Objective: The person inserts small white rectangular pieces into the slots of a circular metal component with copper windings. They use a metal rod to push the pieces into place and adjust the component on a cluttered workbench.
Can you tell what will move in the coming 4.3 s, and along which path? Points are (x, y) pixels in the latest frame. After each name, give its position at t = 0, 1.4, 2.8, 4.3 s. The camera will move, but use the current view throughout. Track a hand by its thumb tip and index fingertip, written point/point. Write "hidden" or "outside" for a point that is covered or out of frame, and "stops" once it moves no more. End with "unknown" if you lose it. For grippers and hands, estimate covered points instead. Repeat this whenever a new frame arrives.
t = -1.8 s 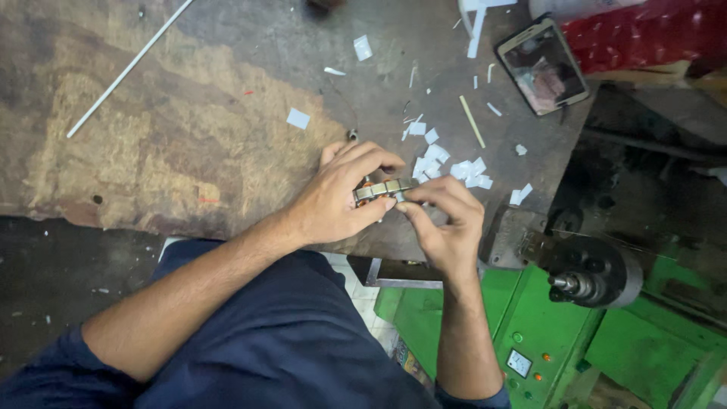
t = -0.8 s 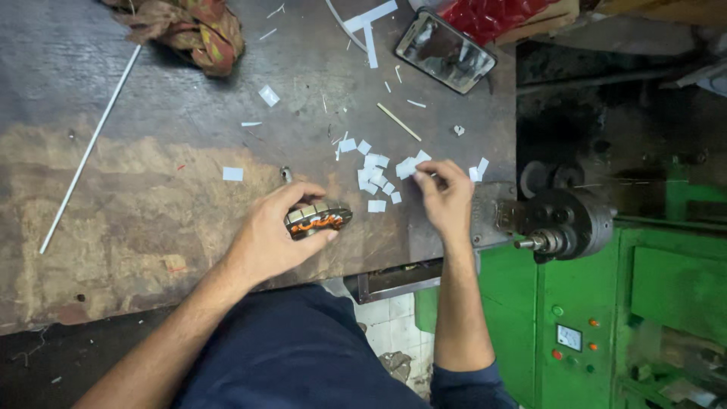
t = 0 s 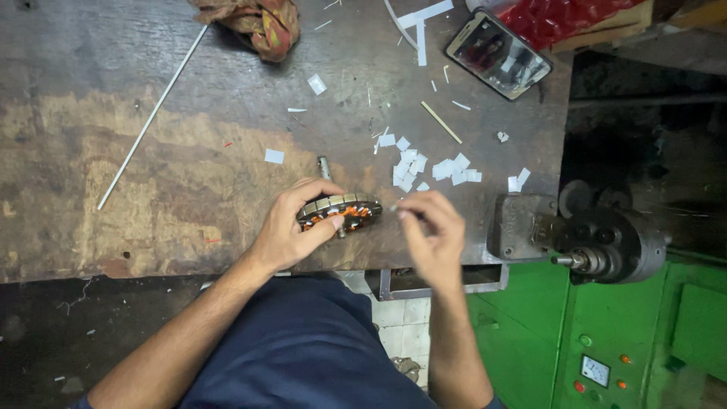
circular metal stator with copper windings: (340, 211) (366, 210) (369, 211) (337, 205)
small white rectangular piece: (394, 208) (378, 214) hidden hidden
left hand: (337, 222)/(339, 198) (368, 220)/(363, 205) (369, 225)/(369, 202) (346, 213)/(340, 190)
right hand: (405, 213)/(401, 205) (391, 225)/(387, 219) (390, 213)/(419, 195) (388, 216)/(391, 211)

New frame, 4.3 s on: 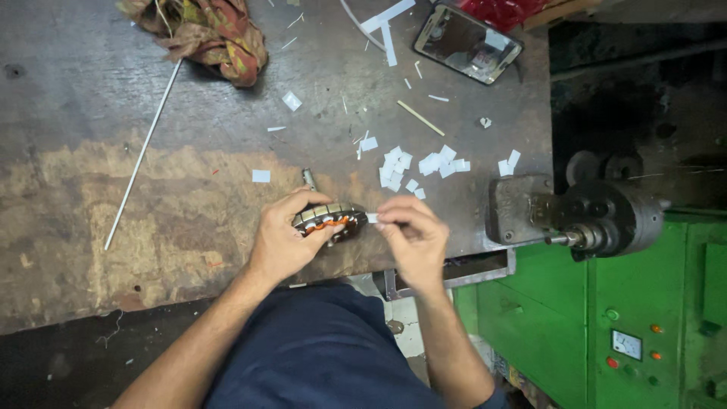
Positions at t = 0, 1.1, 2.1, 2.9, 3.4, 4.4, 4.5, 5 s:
circular metal stator with copper windings: (329, 219) (339, 216) (339, 215) (333, 214) (329, 215) (337, 216) (338, 215) (344, 213)
small white rectangular piece: (373, 217) (356, 217) (354, 216) hidden hidden hidden hidden hidden
small white rectangular piece: hidden hidden hidden (409, 157) (365, 211) (358, 220) stops
left hand: (339, 225)/(330, 204) (346, 223)/(341, 207) (344, 227)/(349, 206) (347, 228)/(336, 197) (330, 223)/(330, 202) (341, 222)/(338, 212) stops
right hand: (379, 221)/(380, 217) (374, 227)/(364, 219) (362, 216)/(377, 198) (408, 162)/(418, 153) (372, 216)/(376, 211) (368, 224)/(368, 223) stops

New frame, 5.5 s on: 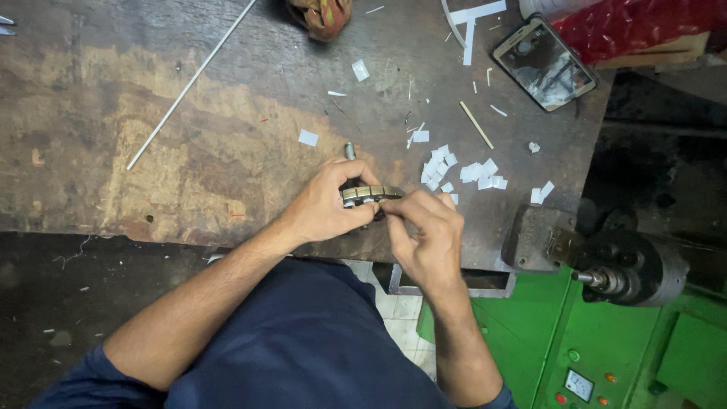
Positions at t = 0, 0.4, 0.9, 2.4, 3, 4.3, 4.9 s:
circular metal stator with copper windings: (371, 195) (363, 197) (357, 195) (359, 193) (368, 193) (371, 199) (354, 200)
small white rectangular piece: (454, 199) (454, 199) hidden (376, 199) (381, 199) (383, 203) hidden
left hand: (372, 208)/(368, 193) (362, 208)/(373, 192) (357, 214)/(363, 183) (363, 203)/(360, 188) (371, 204)/(367, 188) (367, 212)/(373, 192) (358, 213)/(363, 189)
right hand: (392, 214)/(386, 205) (382, 200)/(398, 184) (407, 189)/(423, 162) (388, 211)/(386, 204) (398, 211)/(394, 203) (388, 207)/(417, 184) (389, 201)/(404, 175)

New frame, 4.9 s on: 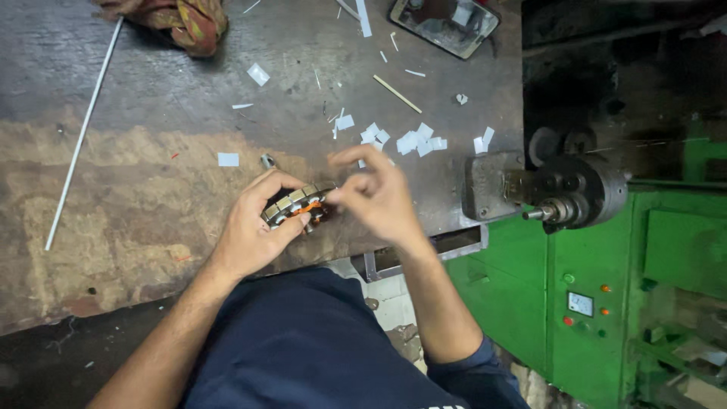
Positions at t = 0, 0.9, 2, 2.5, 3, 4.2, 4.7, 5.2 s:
circular metal stator with copper windings: (299, 207) (295, 204) (308, 203) (313, 199) (316, 196) (292, 203) (301, 198) (307, 198)
small white rectangular piece: hidden (385, 158) (321, 203) (321, 201) (326, 196) hidden hidden hidden
small white rectangular piece: hidden hidden hidden hidden hidden (362, 192) (320, 203) (320, 199)
left hand: (306, 218)/(304, 193) (293, 213)/(290, 194) (317, 211)/(308, 203) (319, 208)/(310, 199) (316, 208)/(314, 187) (291, 211)/(287, 192) (305, 207)/(298, 191) (313, 205)/(303, 195)
right hand: (336, 196)/(342, 165) (388, 160)/(390, 152) (340, 210)/(332, 205) (341, 209)/(331, 205) (334, 195)/(350, 163) (372, 194)/(371, 186) (338, 206)/(332, 204) (342, 205)/(332, 203)

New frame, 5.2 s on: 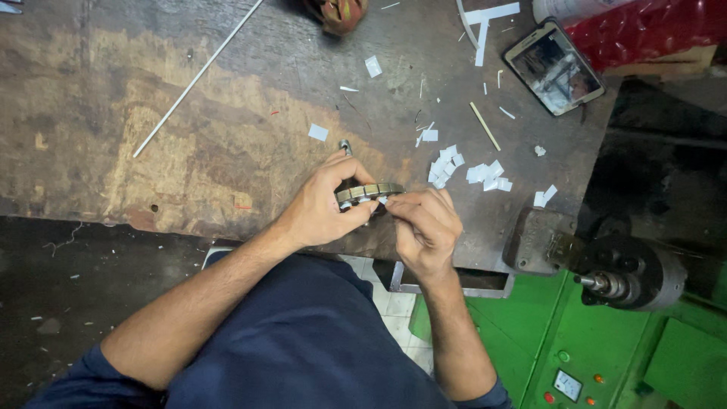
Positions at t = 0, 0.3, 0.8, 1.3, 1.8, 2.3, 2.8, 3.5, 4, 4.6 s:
circular metal stator with copper windings: (369, 194) (373, 194) (377, 193) (364, 194) (350, 195) (352, 195) (359, 191) (365, 195) (369, 195) (370, 194)
small white rectangular piece: hidden hidden hidden hidden (429, 199) (452, 182) (396, 200) (385, 202) stops
left hand: (372, 203)/(366, 190) (374, 205)/(368, 191) (374, 206)/(383, 185) (364, 205)/(374, 188) (359, 202)/(353, 173) (356, 208)/(354, 182) (359, 200)/(358, 185) (370, 204)/(365, 189) (376, 205)/(370, 194) (370, 206)/(380, 186)
right hand: (400, 212)/(394, 207) (402, 210)/(392, 206) (394, 202)/(406, 187) (381, 197)/(403, 174) (420, 200)/(431, 196) (451, 187)/(456, 180) (398, 205)/(399, 195) (394, 209)/(395, 204) (400, 210)/(395, 202) (386, 198)/(408, 182)

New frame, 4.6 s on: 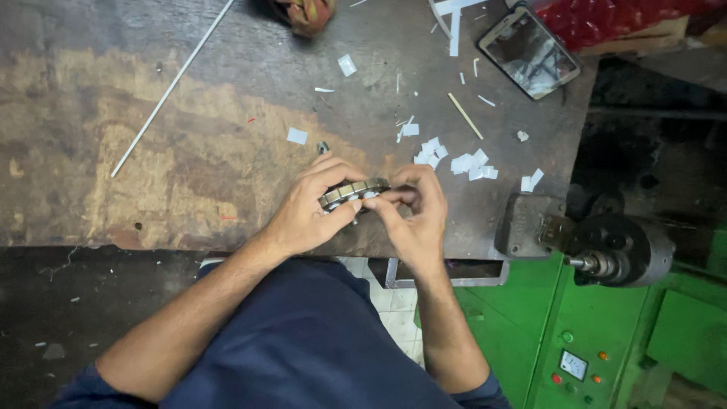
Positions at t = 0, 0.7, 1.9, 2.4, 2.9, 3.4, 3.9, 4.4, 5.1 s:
circular metal stator with copper windings: (353, 193) (342, 192) (345, 243) (332, 203) (327, 202) (331, 202) (338, 204) (347, 200) (343, 199)
small white rectangular piece: hidden hidden hidden (431, 153) (358, 207) (352, 209) (353, 209) (358, 201) hidden
left hand: (354, 205)/(362, 185) (341, 204)/(352, 184) (346, 260)/(348, 232) (339, 218)/(338, 181) (324, 213)/(328, 189) (333, 210)/(331, 193) (342, 213)/(338, 199) (351, 210)/(342, 199) (341, 211)/(348, 193)
right hand: (370, 196)/(390, 178) (358, 195)/(378, 168) (367, 249)/(372, 229) (439, 153)/(444, 150) (366, 208)/(368, 206) (363, 210)/(363, 212) (365, 215)/(363, 211) (376, 214)/(366, 208) (357, 201)/(379, 179)

